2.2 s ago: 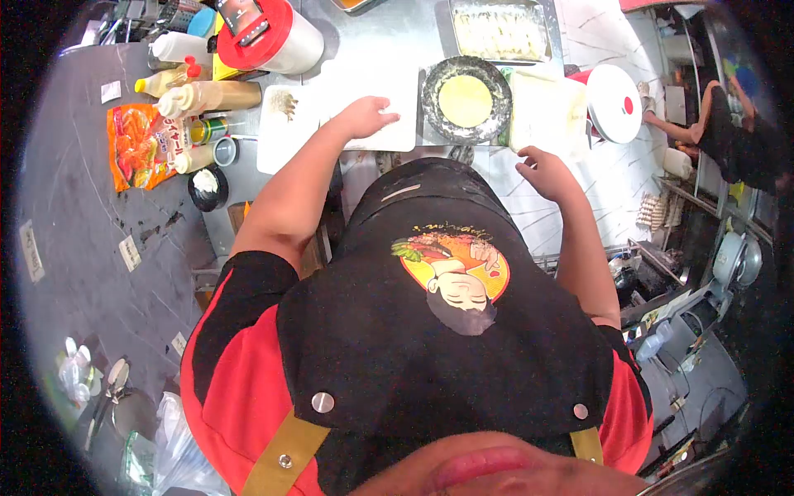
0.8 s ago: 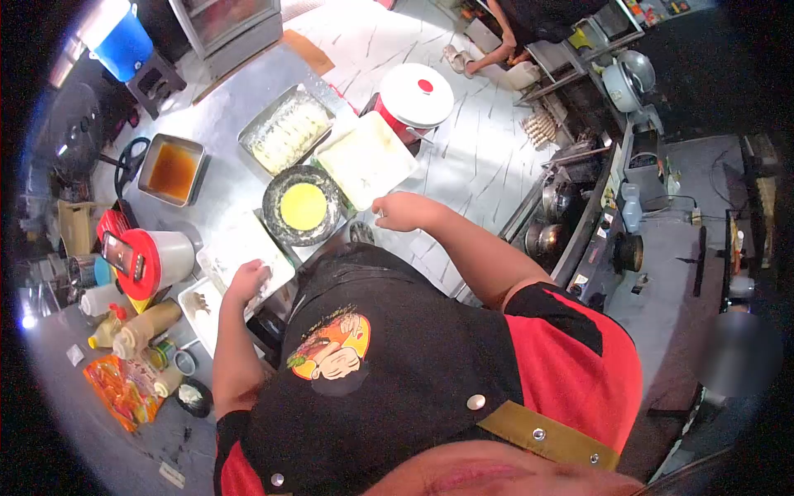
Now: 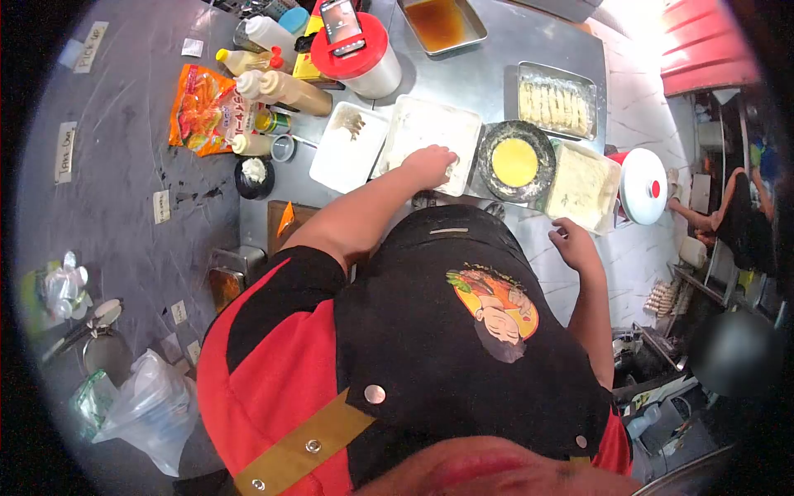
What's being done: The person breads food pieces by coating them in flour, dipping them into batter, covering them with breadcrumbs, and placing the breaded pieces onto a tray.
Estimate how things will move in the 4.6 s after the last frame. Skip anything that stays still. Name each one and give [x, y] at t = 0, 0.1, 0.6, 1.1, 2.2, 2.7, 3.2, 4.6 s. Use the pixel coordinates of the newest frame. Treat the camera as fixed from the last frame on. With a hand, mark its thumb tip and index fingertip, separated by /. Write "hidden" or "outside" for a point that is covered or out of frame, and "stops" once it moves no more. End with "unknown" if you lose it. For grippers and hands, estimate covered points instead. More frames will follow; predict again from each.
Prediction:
single shrimp: hidden hidden hidden hidden [458, 141] [525, 159] [513, 164] [546, 163]
left hand: [445, 181]/[452, 160] [446, 180]/[451, 162] [451, 160]/[444, 148] [454, 153]/[449, 142] [461, 149]/[459, 136] [514, 157]/[509, 148] [506, 161]/[500, 155] [545, 164]/[531, 146]
right hand: [552, 235]/[557, 225] [553, 235]/[557, 225] [558, 239]/[562, 229] [559, 243]/[564, 233] [565, 210]/[559, 205] [589, 190]/[584, 184] [576, 187]/[578, 163] [567, 191]/[568, 180]

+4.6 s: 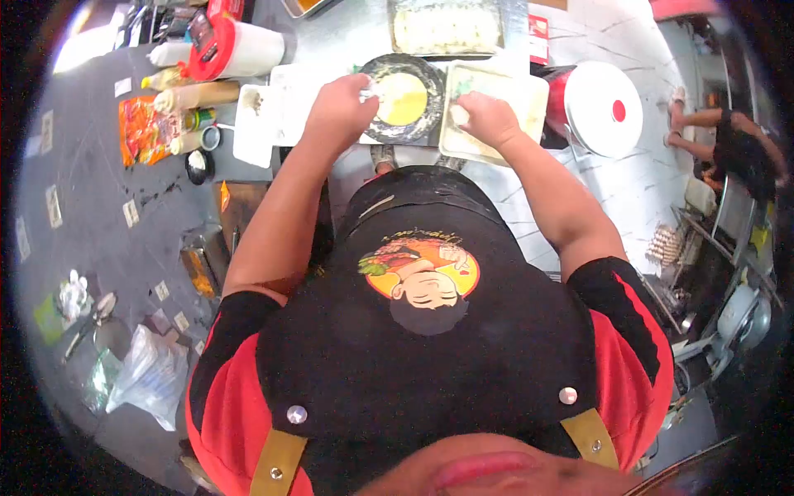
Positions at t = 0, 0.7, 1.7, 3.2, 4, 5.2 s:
single shrimp: [385, 95] [490, 125] [487, 124] [473, 126] [477, 127] [471, 123]
left hand: [375, 99]/[364, 83] [470, 113]/[476, 107] [340, 123]/[338, 111] [301, 124]/[300, 114] [291, 128]/[290, 117] [294, 120]/[293, 110]
right hand: [464, 120]/[463, 107] [521, 100]/[514, 99] [491, 100]/[479, 99] [463, 109]/[466, 104] [475, 105]/[469, 104] [471, 99]/[466, 97]

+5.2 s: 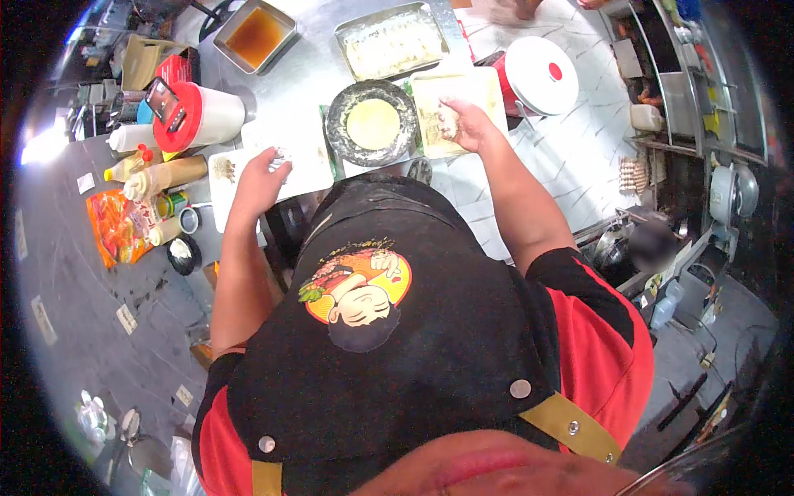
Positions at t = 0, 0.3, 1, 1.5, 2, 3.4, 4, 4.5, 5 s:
single shrimp: [448, 122] [451, 119] hidden hidden [455, 110] [437, 32] [428, 36] stops
left hand: [287, 163]/[281, 156] [298, 155]/[290, 147] [318, 168]/[309, 159] [298, 172]/[292, 165] [257, 187]/[254, 176] [304, 180]/[298, 180] [307, 167]/[302, 167] [298, 178]/[291, 179] [287, 179]/[282, 174]
right hand: [442, 100]/[436, 101] [441, 97]/[437, 103] [451, 100]/[453, 103] [432, 106]/[439, 100] [456, 103]/[461, 102] [428, 19]/[436, 23] [428, 17]/[426, 14] [437, 95]/[448, 95] [447, 109]/[450, 110]

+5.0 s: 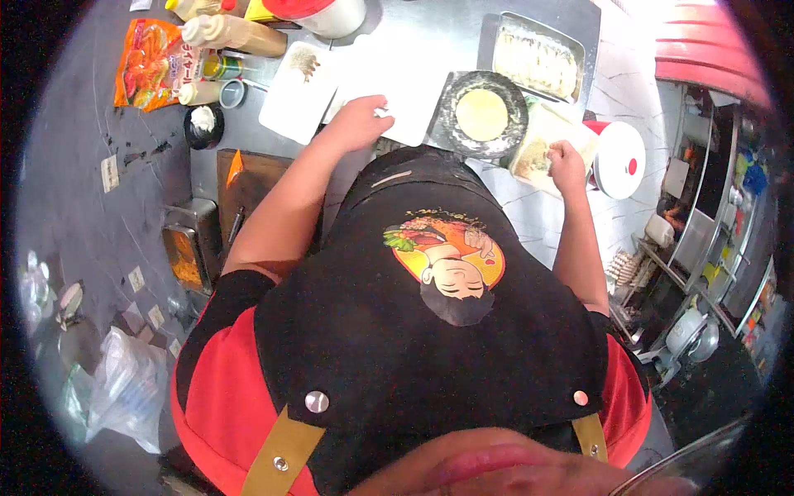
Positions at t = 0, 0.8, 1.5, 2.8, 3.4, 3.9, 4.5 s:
bunch of raw shrimp: [306, 63] [306, 63] [306, 63] [299, 60] [289, 58] [293, 56] [283, 78]
left hand: [389, 118]/[381, 108] [390, 108]/[392, 96] [380, 105]/[375, 98] [239, 190]/[242, 182] [240, 191]/[244, 184] [242, 188]/[246, 180] [245, 177]/[250, 170]
right hand: [553, 149]/[553, 150] [518, 164]/[524, 176] [513, 180]/[519, 188] [293, 77]/[316, 59] [289, 61]/[291, 62] [294, 62]/[294, 63] [275, 76]/[281, 74]

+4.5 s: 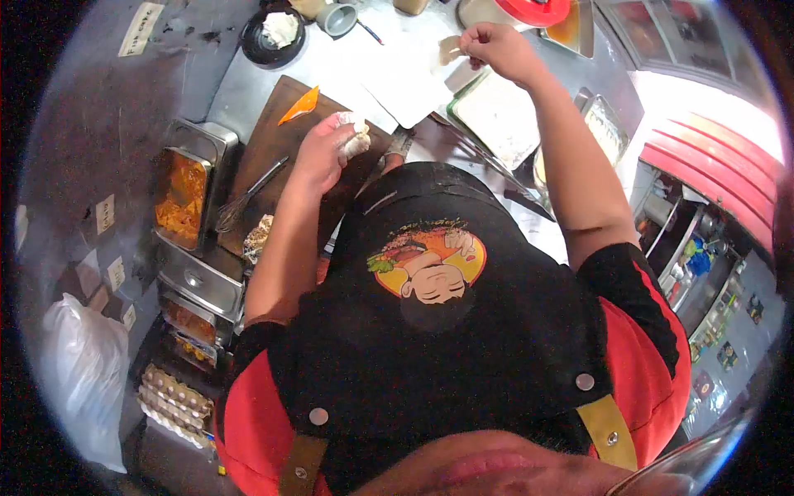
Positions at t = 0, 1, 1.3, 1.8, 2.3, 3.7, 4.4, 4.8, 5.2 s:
bunch of raw shrimp: [450, 48] [605, 111] [688, 62] [718, 63] [635, 103] [522, 128] [504, 122] stops
crumpled white paper towel: [354, 135] [409, 112] [422, 110] [419, 108] [417, 114] [426, 122] [468, 118] [447, 118] [436, 117]
left hand: [352, 125]/[359, 121] [422, 98]/[426, 94] [429, 97]/[433, 93] [426, 98]/[430, 93] [424, 103]/[428, 99] [436, 112]/[442, 108] [485, 115]/[485, 108] [459, 112]/[460, 105] [447, 110]/[451, 105]
right hand: [463, 46]/[466, 48] [632, 120]/[629, 116] [726, 95]/[724, 81] unknown

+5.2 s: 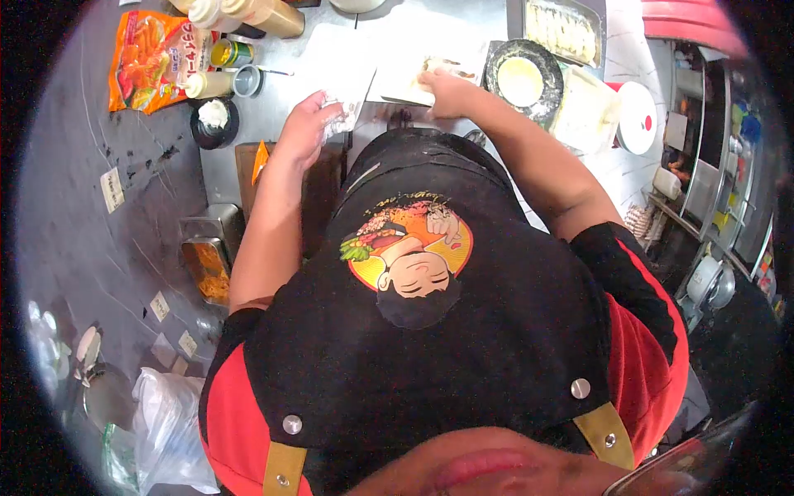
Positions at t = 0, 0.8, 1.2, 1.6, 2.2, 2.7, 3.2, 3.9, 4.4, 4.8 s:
bunch of raw shrimp: [433, 69] [425, 73] [428, 68] [424, 70] [435, 64] [409, 78] [405, 74] [401, 84] [446, 66] [446, 66]
crumpled white paper towel: [337, 118] [336, 118] [335, 119] [333, 123] [373, 157] [355, 173] [323, 138] [316, 131] [365, 99] hidden
left hand: [342, 106]/[347, 97] [340, 105]/[345, 97] [337, 105]/[343, 96] [334, 109]/[338, 100] [366, 142]/[369, 130] [351, 166]/[353, 153] [319, 127]/[326, 115] [314, 118]/[322, 110] [374, 99]/[373, 91] [444, 72]/[441, 57]
right hand: [430, 113]/[422, 80] [422, 89]/[420, 89] [444, 68]/[438, 60] [437, 71]/[427, 61] [462, 63]/[452, 54] [423, 79]/[409, 74] [407, 72]/[405, 58] [399, 91]/[396, 88] [488, 67]/[483, 53] [587, 128]/[585, 121]

